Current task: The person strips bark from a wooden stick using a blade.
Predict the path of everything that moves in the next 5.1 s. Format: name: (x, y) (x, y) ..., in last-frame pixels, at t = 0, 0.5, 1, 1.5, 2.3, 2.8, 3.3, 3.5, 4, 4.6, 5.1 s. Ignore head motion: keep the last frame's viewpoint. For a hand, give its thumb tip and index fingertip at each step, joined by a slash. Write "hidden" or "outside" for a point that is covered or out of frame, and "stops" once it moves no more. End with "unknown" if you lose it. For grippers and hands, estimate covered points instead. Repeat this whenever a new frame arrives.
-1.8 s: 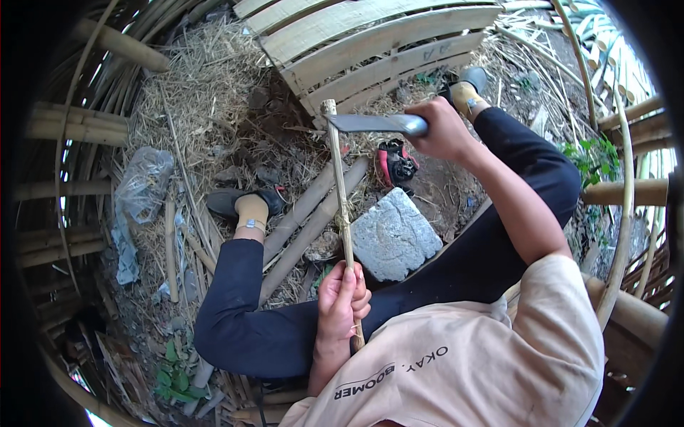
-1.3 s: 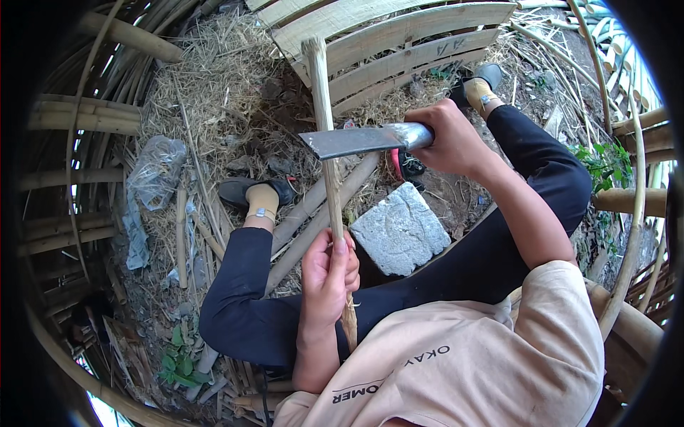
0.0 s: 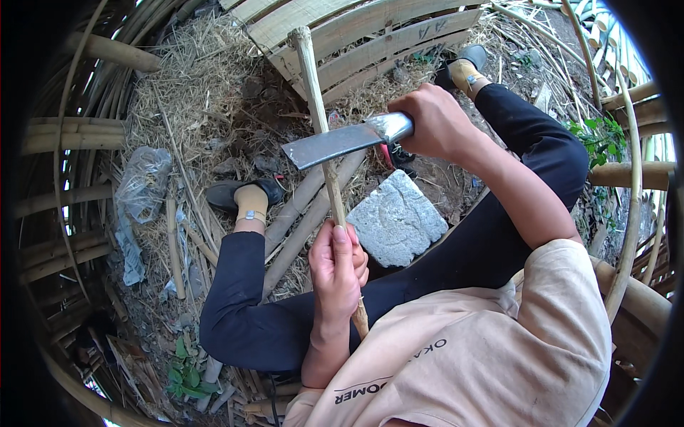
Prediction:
wooden stick: (331, 184) (339, 187) (340, 188) (349, 187) (344, 186) (345, 186) (352, 186) (352, 182) (361, 185) (350, 181) (330, 194)
metal-handled machete: (372, 132) (385, 90) (384, 108) (380, 112) (385, 66) (390, 61) (390, 61) (392, 56) (390, 60) (397, 56) (381, 110)
left hand: (338, 226)/(355, 243) (346, 224)/(360, 241) (346, 228)/(361, 245) (353, 230)/(366, 249) (352, 228)/(365, 247) (348, 226)/(361, 245) (350, 230)/(365, 251) (354, 233)/(369, 254) (359, 231)/(372, 252) (348, 230)/(360, 251) (331, 217)/(345, 233)
right hand: (405, 134)/(397, 122) (417, 99)/(404, 89) (411, 111)/(402, 103) (407, 109)/(395, 99) (414, 79)/(406, 70) (419, 73)/(409, 62) (415, 77)/(402, 62) (419, 77)/(407, 64) (425, 72)/(417, 60) (423, 72)/(411, 59) (411, 110)/(400, 100)

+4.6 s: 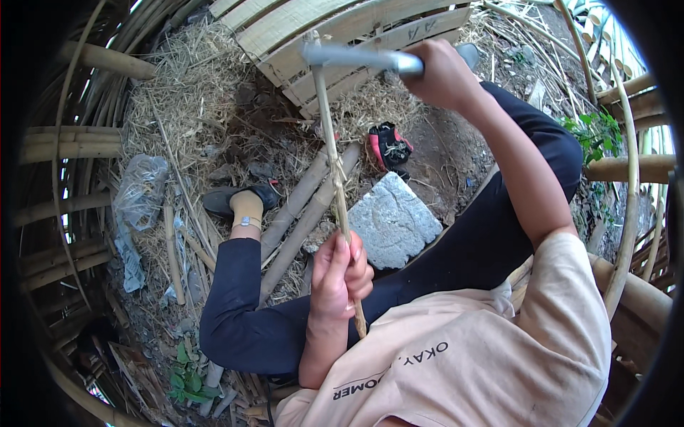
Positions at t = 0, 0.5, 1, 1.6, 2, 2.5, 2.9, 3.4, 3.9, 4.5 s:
wooden stick: (339, 188) (320, 201) (333, 200) (330, 207) (326, 208) (315, 203) (325, 206) (332, 207) (340, 204) (338, 202)
metal-handled machete: (385, 61) (370, 116) (371, 90) (358, 137) (360, 134) (355, 105) (339, 134) (363, 92) (356, 129) (361, 88)
left hand: (338, 236)/(351, 256) (322, 224)/(336, 239) (336, 227)/(351, 240) (332, 224)/(346, 236) (329, 226)/(343, 239) (320, 229)/(334, 242) (329, 227)/(343, 240) (331, 225)/(345, 238) (341, 226)/(354, 241) (338, 224)/(351, 236)
right hand: (411, 76)/(399, 63) (399, 114)/(388, 105) (396, 104)/(393, 97) (389, 138)/(388, 134) (388, 136)/(384, 132) (382, 117)/(377, 114) (372, 136)/(367, 132) (383, 108)/(383, 106) (382, 124)/(378, 123) (387, 98)/(384, 94)

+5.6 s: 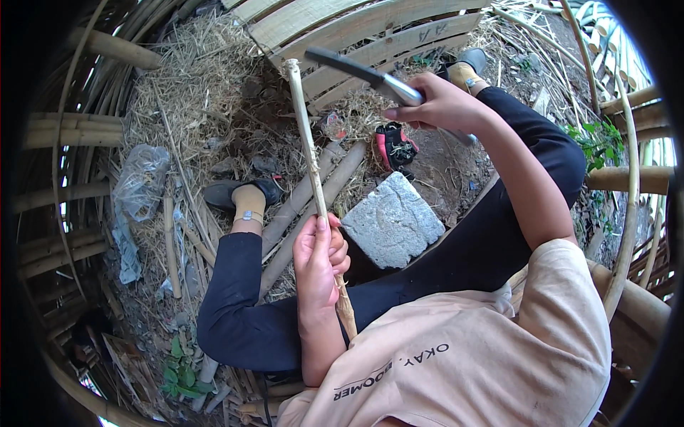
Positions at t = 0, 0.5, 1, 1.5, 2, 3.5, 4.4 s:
wooden stick: (320, 201) (319, 206) (321, 203) (327, 194) (324, 191) (330, 194) (347, 194)
metal-handled machete: (385, 83) (432, 90) (428, 95) (430, 92) (420, 58) (360, 143) (380, 68)
left hand: (323, 218)/(337, 223) (331, 217)/(338, 217) (335, 219)/(336, 210) (329, 218)/(344, 215) (324, 217)/(339, 219) (328, 222)/(346, 235) (352, 227)/(364, 243)
right hand: (387, 118)/(407, 117) (412, 64)/(420, 74) (411, 69)/(417, 80) (414, 65)/(418, 78) (398, 66)/(409, 80) (388, 144)/(387, 135) (412, 75)/(407, 63)

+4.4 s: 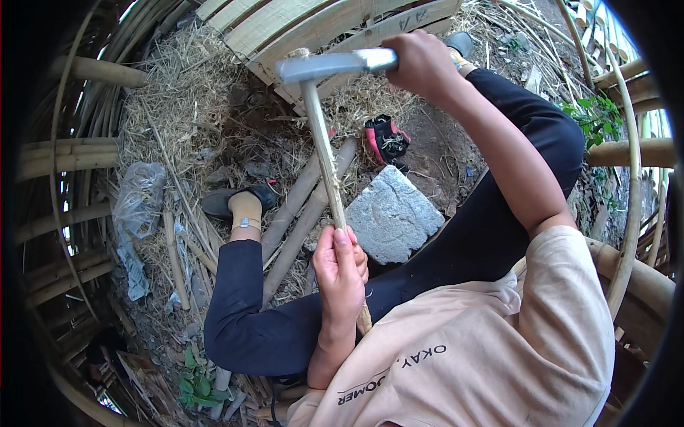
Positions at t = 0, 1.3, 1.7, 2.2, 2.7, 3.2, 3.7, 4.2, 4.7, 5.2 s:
wooden stick: (333, 194) (322, 201) (321, 202) (345, 197) (328, 195) (325, 196) (347, 193) (323, 196) (335, 196) (330, 189)
metal-handled machete: (358, 61) (345, 145) (343, 145) (373, 53) (347, 126) (346, 140) (368, 62) (346, 142) (353, 93) (364, 118)
left hand: (342, 228)/(356, 243) (328, 224)/(342, 235) (332, 228)/(346, 240) (351, 234)/(365, 245) (335, 226)/(350, 237) (333, 227)/(348, 238) (351, 226)/(364, 238) (326, 224)/(343, 233) (351, 224)/(358, 232) (327, 223)/(347, 236)
right hand: (391, 65)/(385, 53) (374, 141)/(370, 132) (362, 134)/(354, 125) (386, 62)/(375, 48) (375, 120)/(366, 111) (372, 133)/(371, 125) (391, 67)/(383, 57) (378, 136)/(372, 128) (377, 94)/(372, 86) (381, 118)/(374, 110)

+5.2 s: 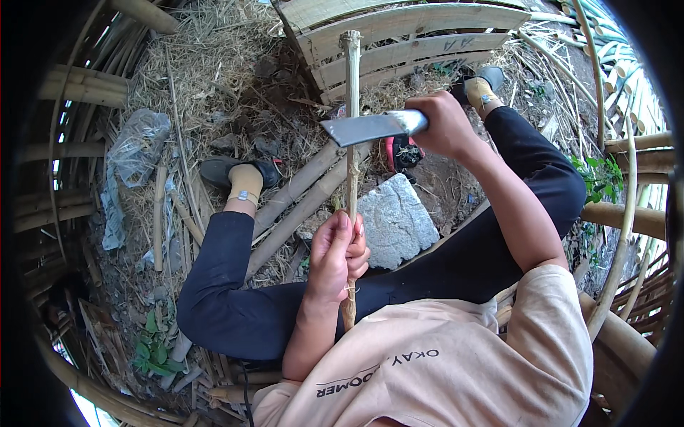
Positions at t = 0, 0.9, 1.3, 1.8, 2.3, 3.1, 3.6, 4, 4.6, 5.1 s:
wooden stick: (353, 181) (375, 184) (364, 184) (351, 184) (368, 183) (342, 193) (363, 189) (348, 191) (360, 191) (346, 191)
metal-handled machete: (395, 123) (431, 62) (396, 122) (380, 140) (417, 64) (372, 134) (420, 72) (383, 150) (398, 75) (389, 86)
left hand: (342, 214)/(358, 232) (366, 224)/(374, 245) unknown
right hand: (412, 128)/(407, 118) (451, 72)/(449, 63) (424, 126)/(416, 117) (415, 143)/(413, 133) (444, 76)/(439, 64) (401, 127)/(403, 122) (439, 67)/(442, 61) (406, 119)/(404, 115) (428, 87)/(420, 79) (429, 86)/(426, 78)

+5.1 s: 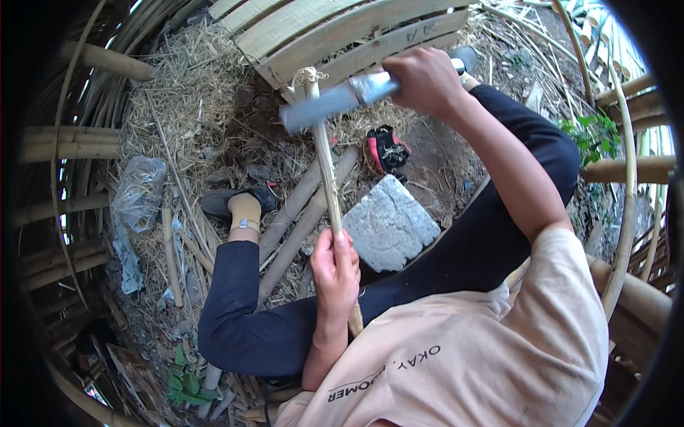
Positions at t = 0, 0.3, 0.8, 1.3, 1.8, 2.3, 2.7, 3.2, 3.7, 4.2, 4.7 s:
wooden stick: (332, 203) (340, 196) (349, 196) (343, 197) (338, 196) (347, 188) (346, 190) (350, 193) (345, 196) (351, 195) (345, 193)
metal-handled machete: (359, 91) (388, 120) (372, 83) (375, 69) (372, 68) (389, 66) (389, 68) (388, 87) (378, 73) (366, 83) (390, 57)
right hand: (398, 82)/(393, 75) (394, 88)/(391, 78) (400, 82)/(392, 74) (406, 74)/(400, 66) (404, 77)/(394, 67) (424, 68)/(422, 63) (419, 80)/(408, 70) (418, 86)/(407, 77) (411, 85)/(399, 73) (405, 87)/(398, 76) (416, 74)/(411, 64)

